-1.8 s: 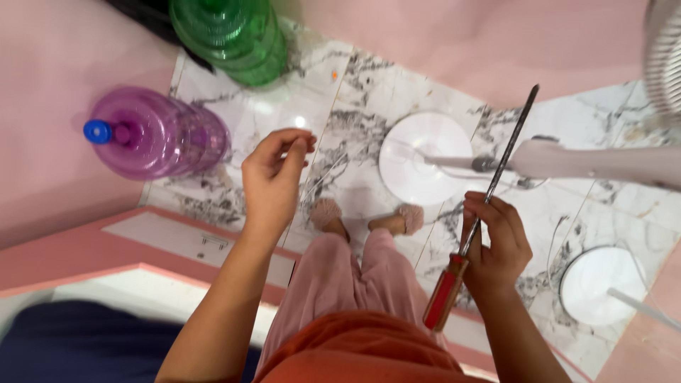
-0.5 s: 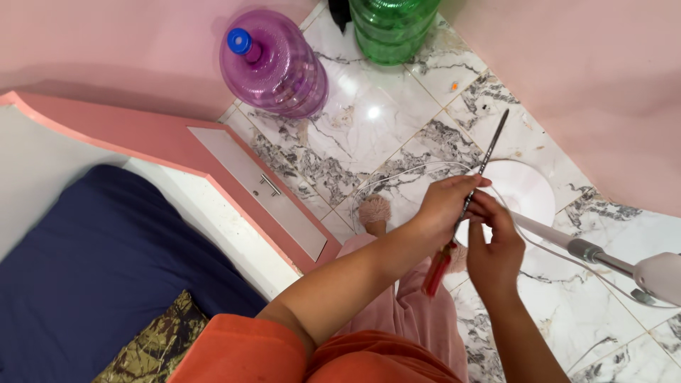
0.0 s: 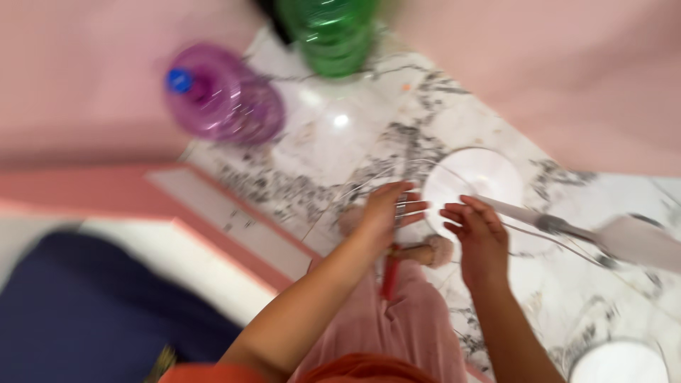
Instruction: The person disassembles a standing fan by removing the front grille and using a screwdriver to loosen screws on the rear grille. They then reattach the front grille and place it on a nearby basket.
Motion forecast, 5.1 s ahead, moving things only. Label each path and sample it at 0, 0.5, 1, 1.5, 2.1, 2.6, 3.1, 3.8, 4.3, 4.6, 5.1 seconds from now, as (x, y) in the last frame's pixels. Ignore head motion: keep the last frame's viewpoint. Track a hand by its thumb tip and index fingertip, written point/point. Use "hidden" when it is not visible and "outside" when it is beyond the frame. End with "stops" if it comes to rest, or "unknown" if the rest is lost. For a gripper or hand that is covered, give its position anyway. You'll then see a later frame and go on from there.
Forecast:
red-handled screwdriver: (398, 229) (415, 218) (438, 231) (435, 242) (459, 244) (482, 256) (459, 257) (455, 262) (484, 271) (490, 264) (441, 247)
white standing fan: (612, 240) (612, 240) (611, 238) (633, 271) (667, 334) (655, 343) (646, 358) (646, 382) (515, 253) stops
left hand: (403, 184)/(412, 186) (419, 190)/(426, 195) (441, 206)/(447, 209) (439, 215)/(445, 219) (465, 219)/(469, 222) (490, 231)/(494, 235) (462, 234)/(466, 236) (460, 236)/(465, 239) (489, 240)/(494, 241) (491, 240)/(494, 241) (437, 223)/(442, 223)
right hand: (468, 209)/(463, 198) (613, 262)/(664, 290) (657, 250)/outside outside outside outside outside outside (568, 302)/(535, 290) (532, 262)/(501, 262) (474, 230)/(451, 235)

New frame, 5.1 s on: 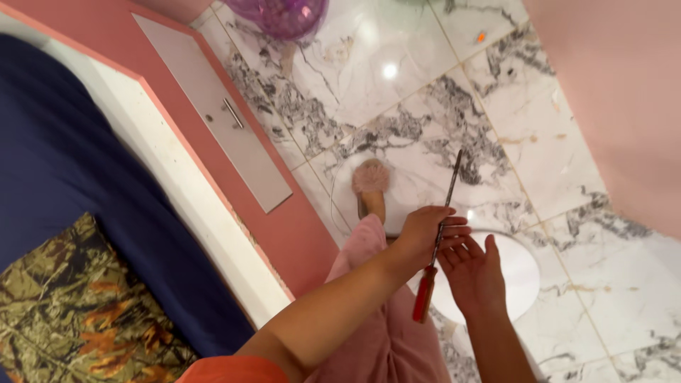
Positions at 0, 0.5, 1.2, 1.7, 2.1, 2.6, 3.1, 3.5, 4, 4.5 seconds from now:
red-handled screwdriver: (437, 239) (418, 169) (462, 111) (532, 143) (485, 140) (449, 155) (462, 172) (481, 188) (478, 191) (463, 168)
left hand: (448, 209)/(454, 212) (430, 128)/(437, 132) (462, 81)/(470, 87) outside outside outside outside outside outside outside
right hand: (490, 236)/(457, 231) (467, 151)/(438, 152) (467, 110)/(453, 127) (527, 137)/(515, 140) (480, 138)/(470, 139) (445, 155)/(438, 152) (457, 172)/(449, 169) (476, 187)/(467, 186) (471, 190)/(462, 191) (457, 167)/(450, 167)

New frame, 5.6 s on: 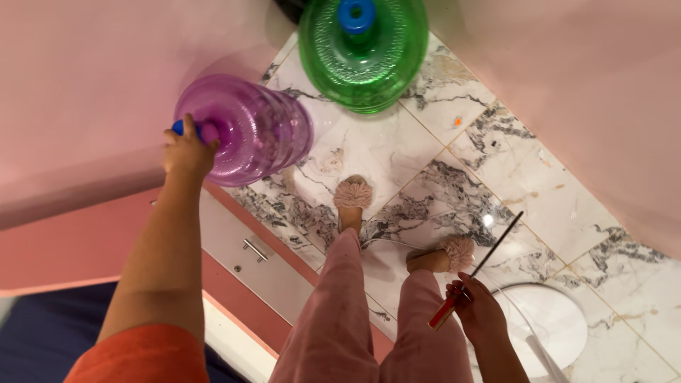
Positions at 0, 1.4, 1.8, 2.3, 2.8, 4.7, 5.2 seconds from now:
red-handled screwdriver: (473, 274) (458, 247) (452, 247) (442, 250) (437, 261) (389, 325) (373, 339)
purple water jug: (239, 130) (353, 185) (275, 166) (215, 166) (209, 168) (290, 227) (290, 227)
left hand: (216, 140)/(185, 115) (342, 217)/(315, 186) (270, 195)/(243, 171) (194, 182)/(160, 178) (168, 179)/(137, 179) unknown
right hand: (468, 278)/(461, 276) (458, 240)/(449, 242) (451, 240)/(442, 240) (441, 246)/(435, 248) (434, 261)/(427, 262) (385, 326)/(386, 315) (368, 341)/(369, 328)

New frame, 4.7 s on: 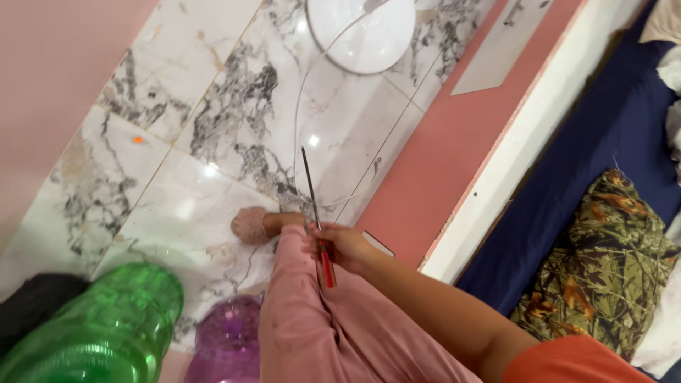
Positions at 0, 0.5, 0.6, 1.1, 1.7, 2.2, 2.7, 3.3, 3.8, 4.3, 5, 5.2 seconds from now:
red-handled screwdriver: (318, 221) (336, 236) (335, 236) (338, 244) (271, 228) (207, 209) (208, 204) (202, 211) (161, 223) (173, 216) (244, 142) (254, 100)
right hand: (317, 228)/(310, 225) (335, 244)/(327, 240) (336, 242)/(327, 238) (339, 252)/(328, 246) (278, 242)/(262, 237) (284, 234)/(258, 226) (298, 218)/(273, 206) (239, 197)/(209, 199) (159, 205)/(130, 229) (191, 205)/(170, 212) (319, 134)/(284, 116) (363, 88)/(328, 70)

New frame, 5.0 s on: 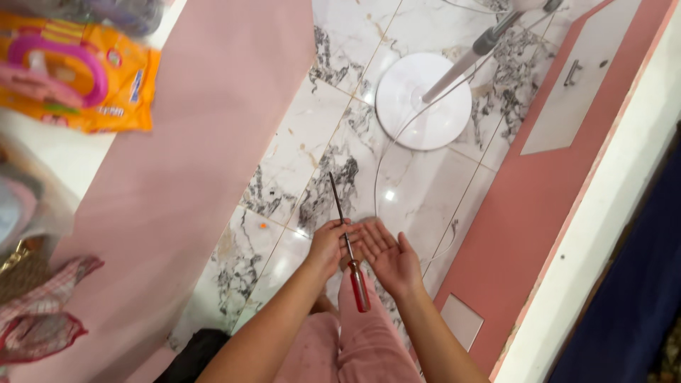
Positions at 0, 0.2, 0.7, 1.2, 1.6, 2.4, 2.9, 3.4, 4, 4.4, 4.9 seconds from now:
red-handled screwdriver: (348, 245) (353, 216) (342, 182) (321, 140) (329, 107) (336, 95) (329, 108) (343, 112) (374, 100) (384, 86) (397, 101)
white standing fan: (500, 29) (500, 29) (500, 29) (500, 29) (541, 11) outside (635, 1) (564, 26) (574, 23) stops
left hand: (343, 226)/(348, 223) (348, 198)/(354, 196) (340, 159)/(348, 158) (327, 117)/(334, 118) (336, 84)/(345, 88) (338, 64)/(347, 68) (329, 76)/(338, 81) (346, 84)/(354, 89) (380, 74)/(385, 80) (394, 63)/(399, 70) (415, 84)/(419, 92)
right hand: (399, 235)/(374, 225) (428, 203)/(401, 192) (458, 136)/(426, 132) (546, 8)/(539, 7) outside outside outside outside outside (626, 79)/(604, 77) (451, 108)/(436, 102)

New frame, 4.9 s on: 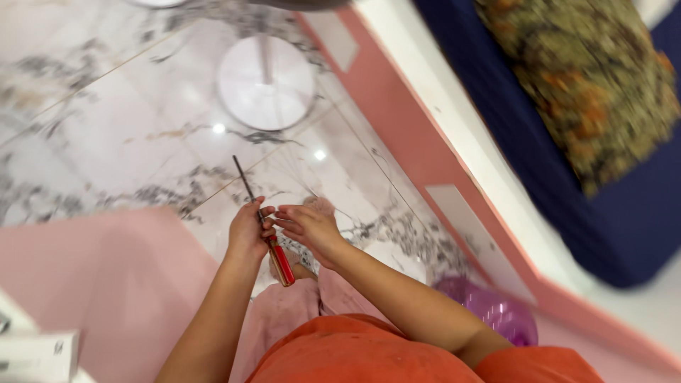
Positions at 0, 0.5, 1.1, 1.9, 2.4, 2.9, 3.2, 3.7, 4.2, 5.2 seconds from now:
red-handled screwdriver: (263, 223) (283, 212) (292, 199) (309, 178) (289, 154) (72, 19) outside outside outside outside
grey front fan grille: (303, 3) (303, 3) (303, 3) (303, 3) (303, 3) (303, 3) outside outside outside (153, 140)
left hand: (255, 204)/(262, 199) (282, 190)/(286, 190) (295, 180)/(299, 180) (306, 158)/(317, 158) (285, 130)/(294, 129) outside outside outside outside outside
right hand: (294, 210)/(281, 209) (352, 198)/(326, 195) (379, 190)/(352, 185) (424, 160)/(389, 153) (468, 87)/(421, 82) outside outside outside outside (260, 175)/(293, 103)

